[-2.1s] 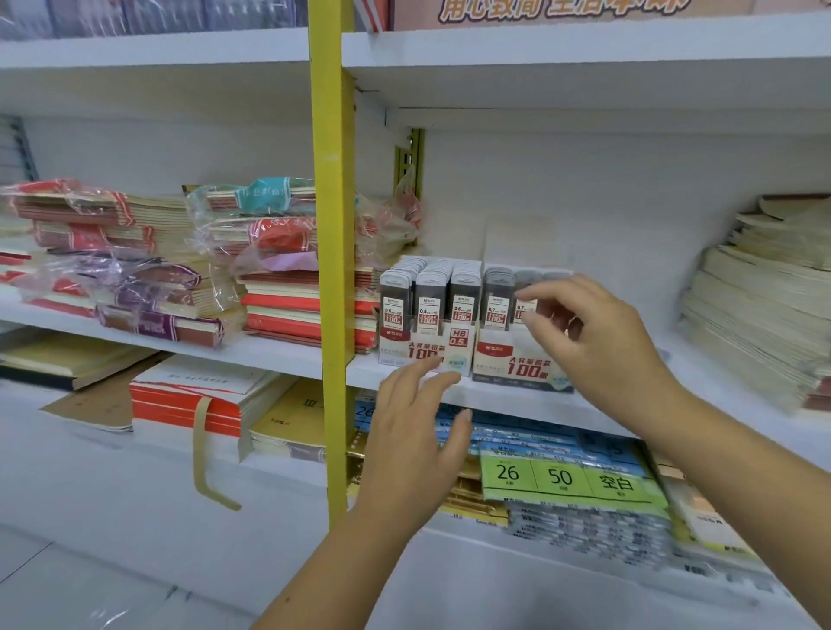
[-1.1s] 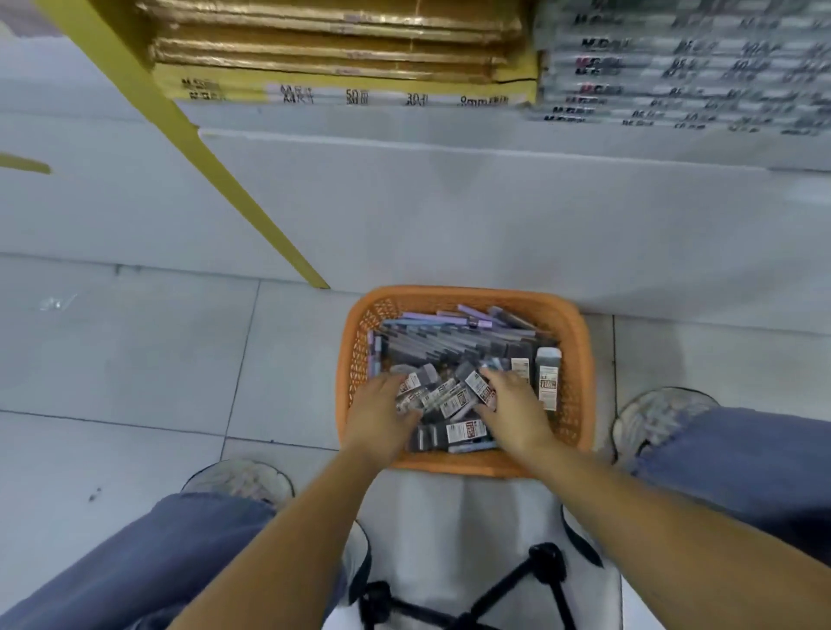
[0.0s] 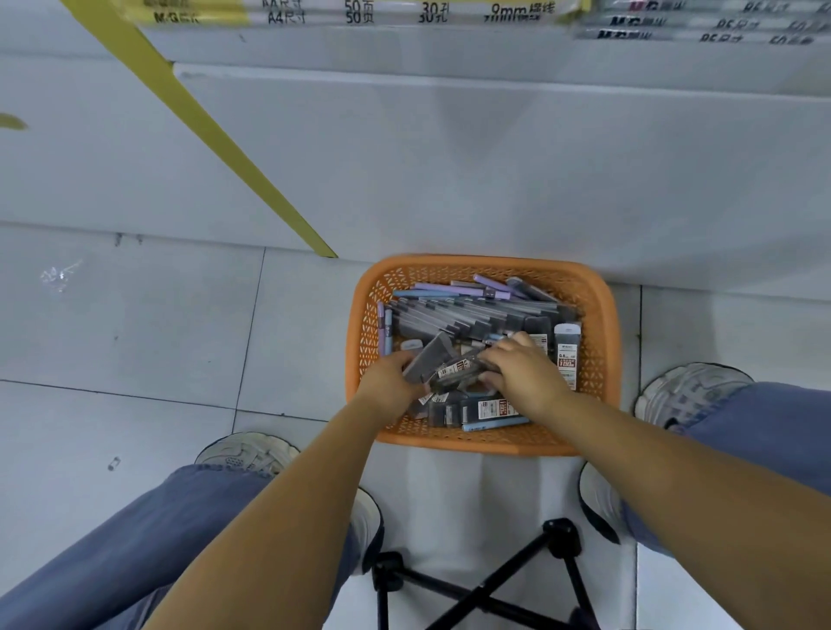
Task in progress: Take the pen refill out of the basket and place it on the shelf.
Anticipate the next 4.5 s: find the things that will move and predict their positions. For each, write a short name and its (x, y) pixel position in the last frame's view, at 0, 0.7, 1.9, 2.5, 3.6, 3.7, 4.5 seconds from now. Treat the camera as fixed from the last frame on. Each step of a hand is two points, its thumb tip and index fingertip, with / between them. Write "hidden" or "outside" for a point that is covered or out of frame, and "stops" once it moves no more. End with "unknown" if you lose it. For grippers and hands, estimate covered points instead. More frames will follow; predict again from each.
pencil lead refill case: (461, 368) (494, 306) hidden hidden hidden hidden hidden
pencil lead refill case: (427, 360) (410, 334) hidden hidden hidden hidden hidden
left hand: (427, 383)/(424, 355) (442, 378)/(437, 332) unknown
right hand: (477, 371)/(478, 357) (498, 311)/(483, 306) unknown

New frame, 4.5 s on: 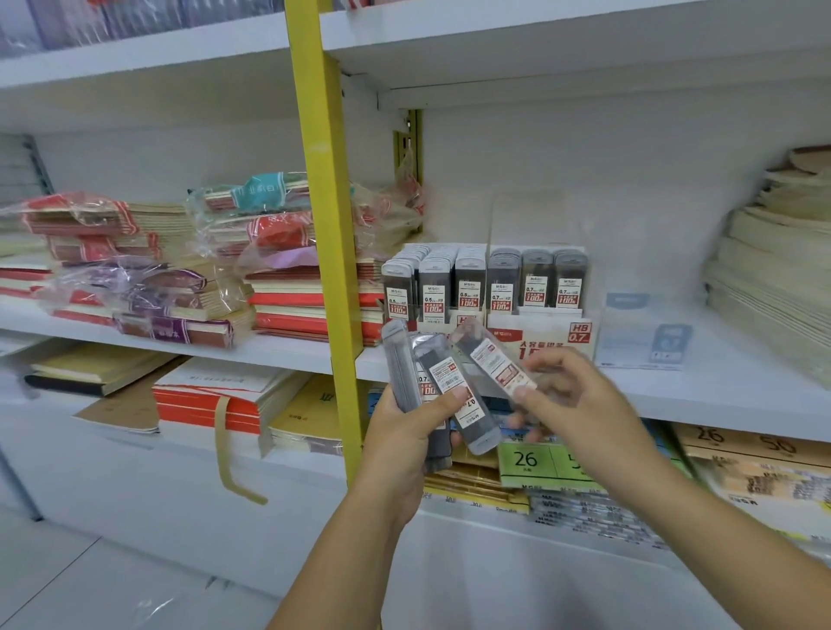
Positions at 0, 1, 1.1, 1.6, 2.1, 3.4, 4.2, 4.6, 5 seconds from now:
pencil lead refill case: (496, 364) (505, 277) (501, 286) (500, 286) (500, 286) hidden hidden hidden hidden
pencil lead refill case: (456, 391) (447, 379) (448, 378) (459, 384) (536, 268) (502, 283) stops
pencil lead refill case: hidden hidden hidden hidden (428, 380) (510, 380) (539, 265) (535, 283) (536, 291)
pencil lead refill case: hidden hidden hidden hidden hidden (462, 411) (457, 399) (465, 395) (486, 405)
pencil lead refill case: (404, 374) (394, 363) (393, 362) (407, 371) (400, 364) (438, 379) (429, 362) (432, 362) (445, 370)
left hand: (464, 390)/(442, 374) (449, 372)/(422, 355) (450, 372)/(423, 355) (473, 382)/(453, 368) (453, 369)/(432, 362) (491, 400)/(474, 381) (471, 383)/(459, 358) (480, 386)/(464, 360) (503, 394)/(486, 364)
right hand: (515, 388)/(517, 367) (503, 266)/(490, 237) (501, 276)/(486, 248) (471, 420)/(483, 386) (568, 262)/(581, 224) (525, 355)/(530, 342) (549, 239)/(541, 218) (544, 258)/(534, 239) (496, 358)/(484, 329)

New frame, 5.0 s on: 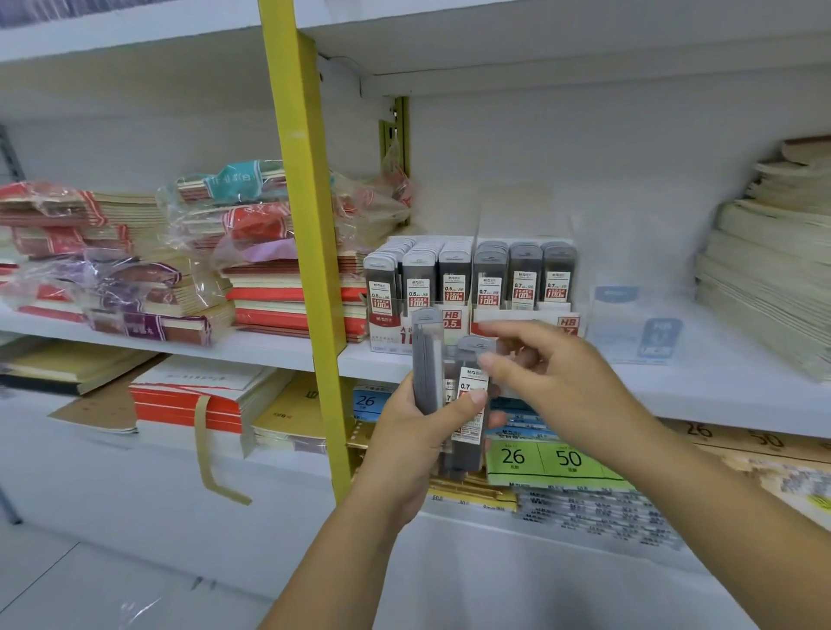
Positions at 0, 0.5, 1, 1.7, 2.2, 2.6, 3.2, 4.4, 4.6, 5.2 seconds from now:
pencil lead refill case: (470, 403) (557, 242) (524, 279) (524, 277) hidden hidden hidden hidden hidden hidden
pencil lead refill case: hidden (454, 417) (452, 407) (492, 376) (534, 256) (523, 280) (523, 278) hidden hidden hidden
pencil lead refill case: (428, 366) (428, 372) (425, 364) (430, 374) (405, 361) (414, 361) (478, 381) (523, 280) (523, 279) hidden
left hand: (487, 390)/(471, 359) (470, 401)/(465, 374) (468, 388)/(460, 363) (480, 401)/(459, 389) (448, 371)/(426, 364) (448, 367)/(436, 366) (491, 394)/(498, 358) (499, 395)/(475, 331) (493, 411)/(479, 356) outside
right hand: (480, 354)/(468, 324) (581, 214)/(587, 193) (526, 262)/(525, 241) (502, 344)/(493, 337) (539, 222)/(535, 212) (533, 264)/(523, 239) (493, 339)/(475, 308) (526, 259)/(517, 249) (556, 263)/(537, 230) outside

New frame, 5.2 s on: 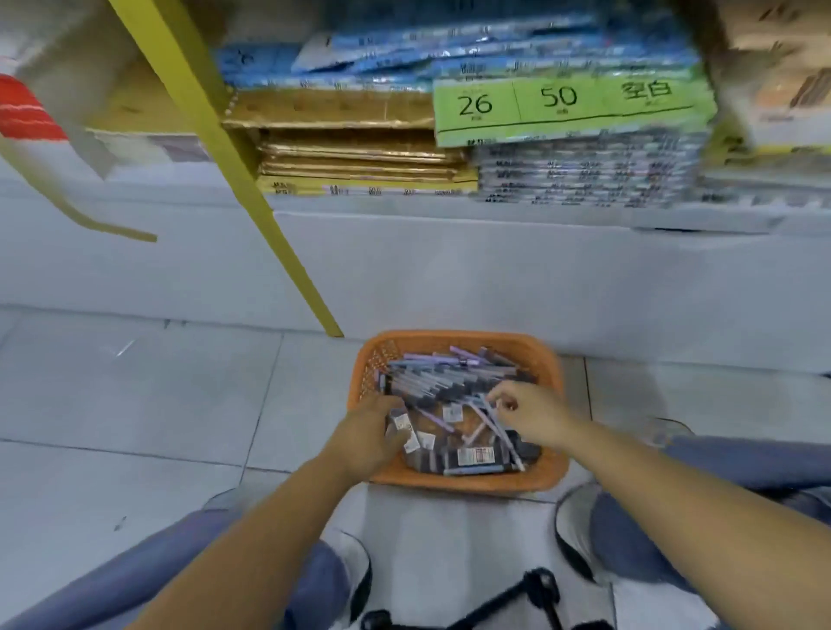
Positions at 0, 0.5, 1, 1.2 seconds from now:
pencil lead refill case: hidden hidden (467, 431) (471, 393)
left hand: (406, 432)/(402, 402) (410, 427)/(397, 404) (412, 420)/(411, 413) (426, 383)/(426, 380)
right hand: (494, 408)/(485, 401) (455, 461)/(446, 443) (468, 433)/(466, 423) (462, 388)/(462, 378)

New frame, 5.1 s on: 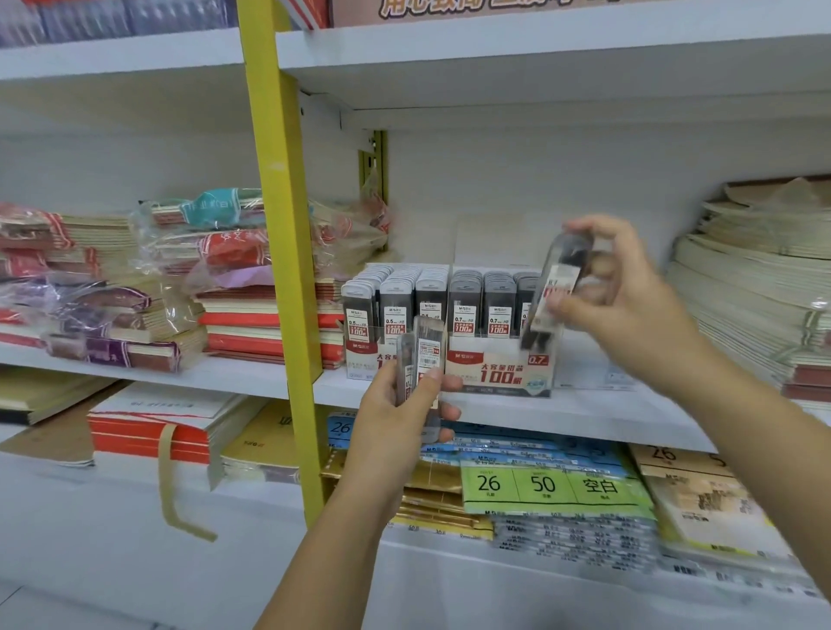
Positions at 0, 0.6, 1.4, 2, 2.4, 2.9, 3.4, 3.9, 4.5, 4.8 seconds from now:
pencil lead refill case: (556, 291) (531, 310) (535, 310) hidden hidden hidden hidden hidden hidden hidden
pencil lead refill case: (428, 370) (432, 375) (487, 411) (554, 265) (531, 311) (536, 311) (536, 311) hidden hidden hidden
pencil lead refill case: (406, 373) (410, 374) (413, 389) (422, 384) (421, 387) (472, 421) (504, 383) (541, 293) (534, 310) (534, 310)
left hand: (434, 367)/(439, 355) (440, 365)/(441, 355) (451, 394)/(451, 385) (434, 375)/(453, 368) (432, 378)/(452, 373) (496, 421)/(496, 422) (469, 399)/(470, 386) (480, 386)/(457, 321) (462, 466)/(457, 421) outside
right hand: (545, 297)/(563, 223) (527, 284)/(518, 269) (510, 414)/(507, 401) (553, 259)/(575, 212) (524, 285)/(525, 282) (471, 392)/(451, 367) (534, 378)/(532, 348) (547, 274)/(544, 252) (559, 388)/(541, 367) outside

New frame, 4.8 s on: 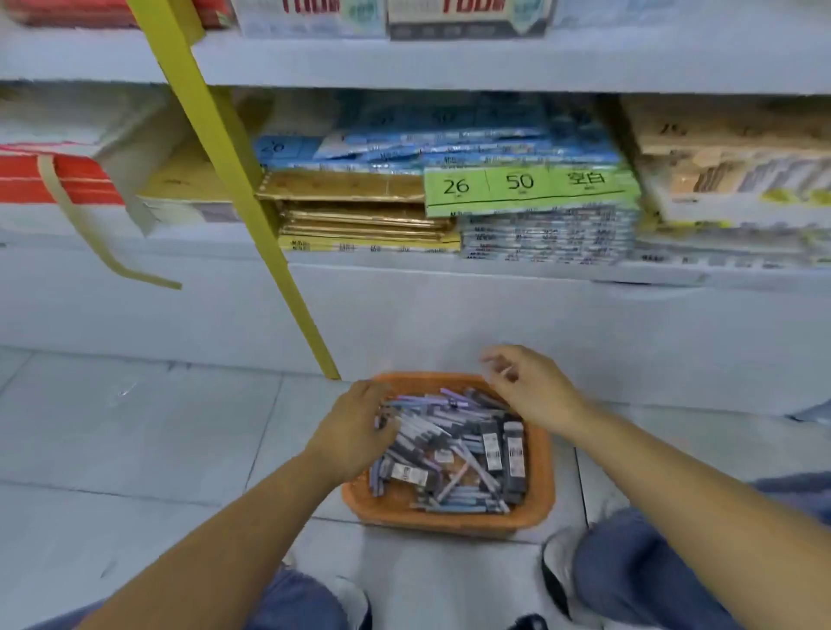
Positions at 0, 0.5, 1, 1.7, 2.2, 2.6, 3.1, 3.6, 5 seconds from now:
wide pencil lead refill case: (514, 455) (498, 442) (498, 446) (484, 457) (499, 457) (468, 390) (477, 279) (459, 72) outside
bunch of lead refill cases: hidden hidden hidden hidden (418, 453) (443, 376) (426, 246) (376, 78) outside
left hand: (393, 420)/(388, 387) (406, 457)/(394, 424) (408, 446)/(404, 415) (411, 448)/(406, 429) (414, 452)/(413, 442) (449, 375)/(447, 376) (455, 294)/(450, 270) (436, 121)/(423, 100) outside
right hand: (485, 373)/(477, 362) (485, 447)/(508, 415) (483, 456)/(494, 429) (472, 470)/(474, 451) (480, 448)/(485, 438) (452, 359)/(463, 353) (476, 205)/(456, 207) (476, 56)/(489, 48) outside

